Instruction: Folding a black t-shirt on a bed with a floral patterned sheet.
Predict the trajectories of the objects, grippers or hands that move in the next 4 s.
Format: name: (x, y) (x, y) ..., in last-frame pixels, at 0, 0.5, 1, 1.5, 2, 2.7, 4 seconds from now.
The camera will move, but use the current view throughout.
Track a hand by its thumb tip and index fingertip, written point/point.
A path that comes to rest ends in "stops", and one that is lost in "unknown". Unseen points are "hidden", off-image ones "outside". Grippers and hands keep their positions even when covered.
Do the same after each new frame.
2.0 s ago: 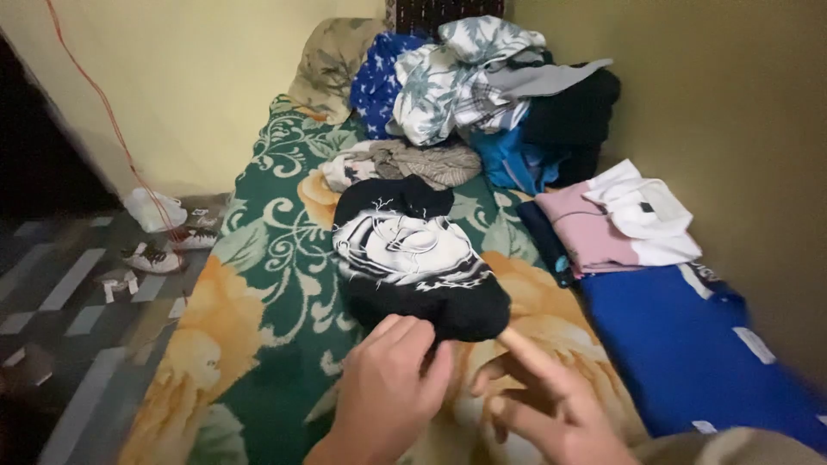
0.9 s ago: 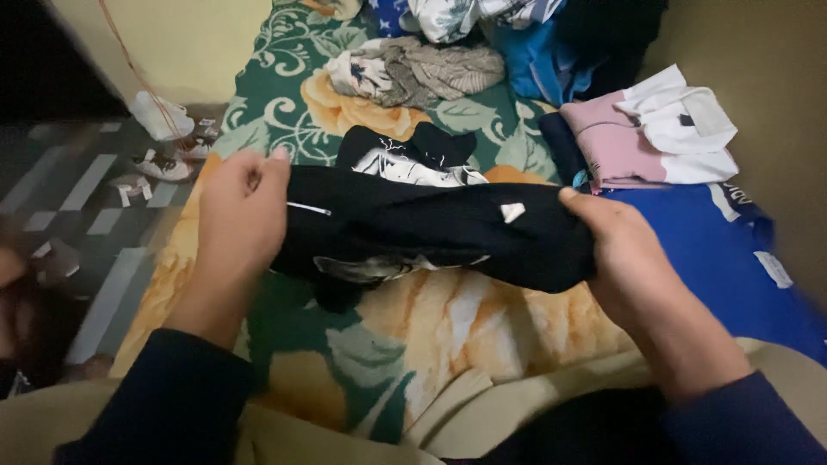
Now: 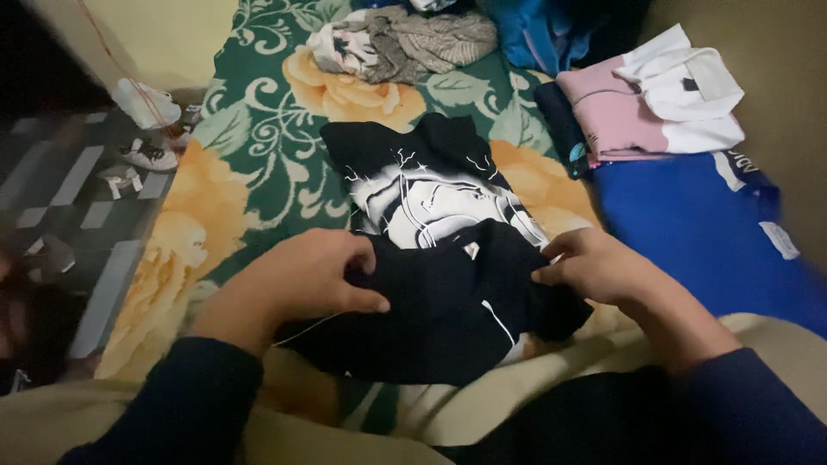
black t-shirt with white graphic: (433, 258) (430, 251) (411, 244) (413, 250) (412, 244) (388, 225) (379, 230)
left hand: (384, 302)/(369, 274) (352, 292)/(344, 298) (315, 197)/(319, 199) (329, 263)/(320, 264) (375, 214)/(367, 251) (294, 149)/(301, 133) (176, 156)/(152, 160)
right hand: (537, 276)/(542, 254) (548, 235)/(549, 240) (511, 260)/(521, 245) (515, 264)/(517, 253) (479, 252)/(470, 241) (506, 212)/(505, 231) (535, 203)/(538, 202)

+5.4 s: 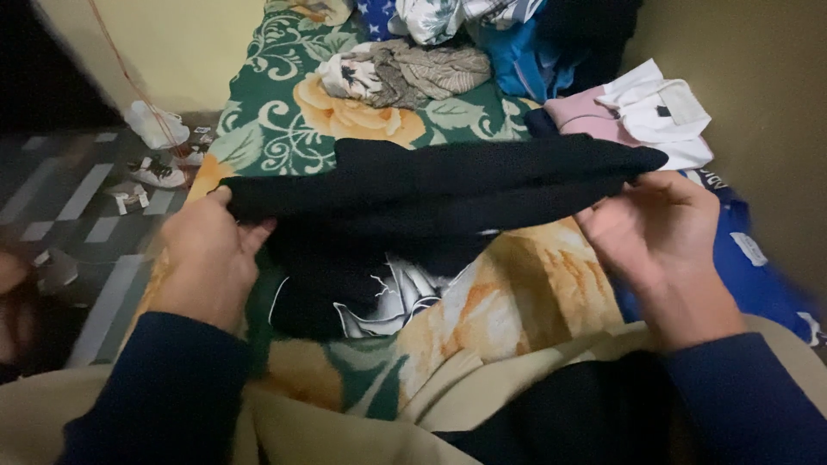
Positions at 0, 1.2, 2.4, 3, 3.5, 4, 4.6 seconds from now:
black t-shirt with white graphic: (407, 213) (399, 241) (399, 263) (401, 252) (404, 267) (428, 267) (444, 268)
left hand: (219, 193)/(202, 201) (242, 207)/(232, 204) (276, 240)/(227, 255) (264, 228)/(235, 207) (192, 210)/(190, 172) (128, 213)/(132, 204) (281, 271)/(252, 282)
right hand: (636, 184)/(637, 171) (462, 283)/(494, 287) (471, 348)/(459, 350) (507, 211)/(510, 217) (624, 189)/(608, 191) (641, 231)/(642, 218) (648, 273)/(668, 230)

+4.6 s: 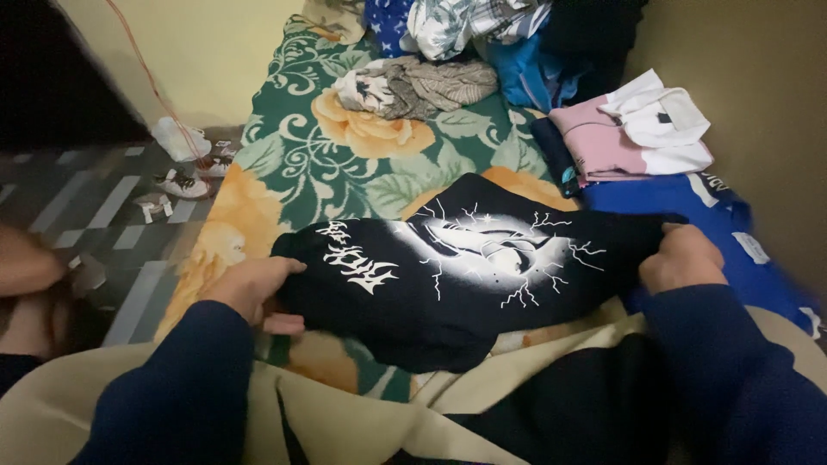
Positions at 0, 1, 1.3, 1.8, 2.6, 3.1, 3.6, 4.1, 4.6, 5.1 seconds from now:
black t-shirt with white graphic: (452, 269) (434, 257) (419, 269) (396, 204) (406, 225) (405, 240) (401, 220) (393, 212) (398, 213) (396, 227)
left hand: (301, 268)/(274, 279) (185, 241)/(177, 170) (202, 229)/(176, 246) (182, 97)/(180, 100) (181, 209)/(179, 217) (224, 307)/(241, 271) (225, 267)/(215, 210) (227, 266)/(231, 200) (219, 263)/(223, 216) (331, 306)/(309, 296)
right hand: (652, 276)/(672, 235) (696, 177)/(695, 181) (671, 212)/(652, 206) (683, 66)/(680, 65) (647, 223)/(647, 227) (609, 269)/(636, 277) (629, 226)/(626, 225) (650, 223)/(644, 223) (644, 242)/(627, 242) (633, 245)/(621, 259)

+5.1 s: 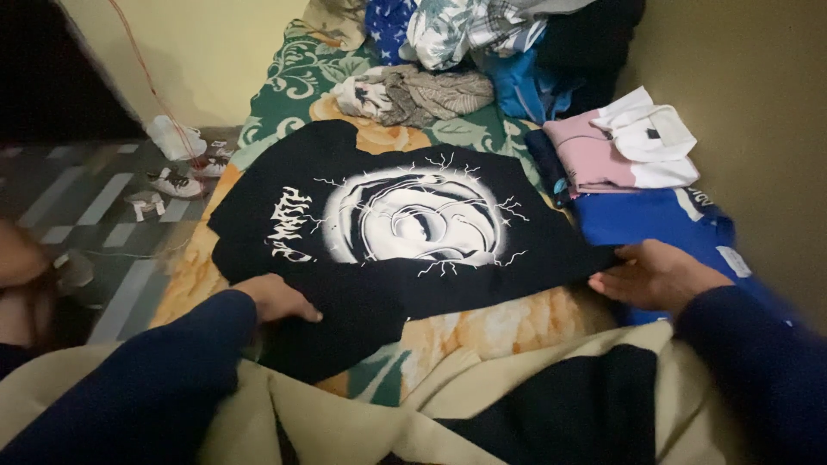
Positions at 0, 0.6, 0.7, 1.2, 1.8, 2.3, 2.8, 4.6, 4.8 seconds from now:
black t-shirt with white graphic: (388, 232) (390, 249) (388, 255) (390, 255) (394, 262) (395, 255) (398, 263) stops
left hand: (320, 309)/(299, 299) (242, 335)/(227, 334) (254, 343)/(245, 324) (244, 220)/(233, 227) (233, 201)/(257, 177) (241, 184)/(256, 153) (248, 166)/(288, 140) (266, 148)/(292, 122) (264, 138)/(305, 129)
right hand: (619, 256)/(608, 270) (650, 314)/(637, 315) (629, 324)/(635, 325) (549, 223)/(551, 231) (488, 158)/(511, 155) (523, 151)/(517, 145) (513, 138)/(533, 142) (513, 151)/(524, 142) (511, 150)/(522, 139)

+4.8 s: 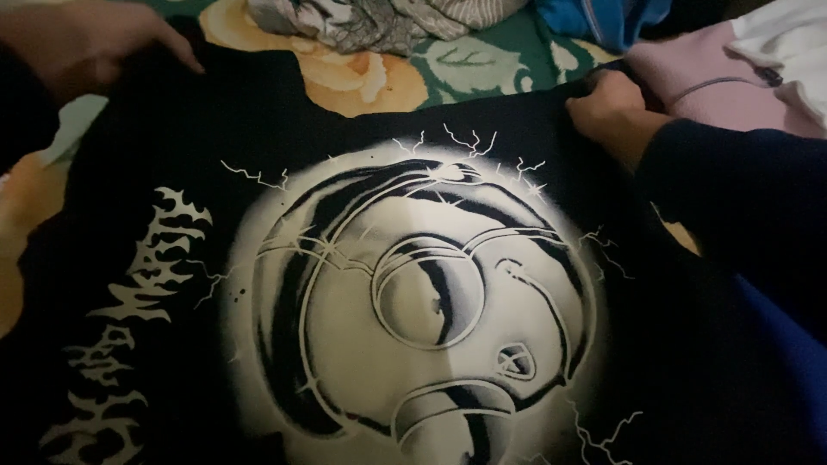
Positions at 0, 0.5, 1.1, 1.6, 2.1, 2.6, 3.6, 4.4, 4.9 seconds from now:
black t-shirt with white graphic: (385, 291) (386, 292) (381, 293) (374, 306) (369, 340) (374, 375) (368, 300) (370, 371) (382, 311)
right hand: (572, 102)/(587, 80) (573, 101)/(590, 80) (563, 107)/(585, 99) (602, 158)/(622, 135) (659, 260)/(697, 278) (690, 367)/(711, 349) (723, 343)/(732, 345) outside outside

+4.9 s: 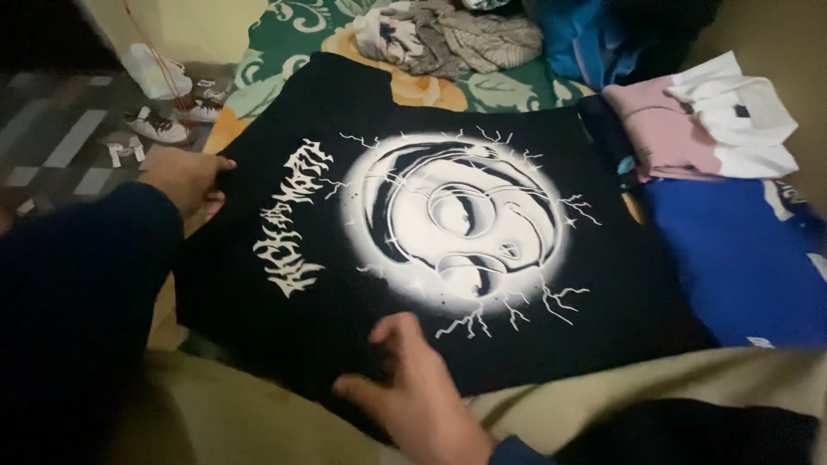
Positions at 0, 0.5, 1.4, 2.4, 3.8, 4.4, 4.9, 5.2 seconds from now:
black t-shirt with white graphic: (426, 232) (432, 229) (461, 242) (477, 266) (496, 271) (492, 263) (462, 251) (451, 230)
left hand: (218, 206)/(228, 168) (230, 142)/(215, 143) (327, 281)/(352, 276) (373, 246)/(382, 261) (193, 252)/(243, 273) outside/(300, 398) (283, 249)/(309, 243) (317, 146)/(318, 129)
right hand: (339, 390)/(366, 344) (347, 378)/(334, 331) (406, 352)/(386, 287) (383, 345)/(404, 332) (454, 405)/(476, 421) outside (629, 379)/(629, 354) (635, 340)/(623, 331)

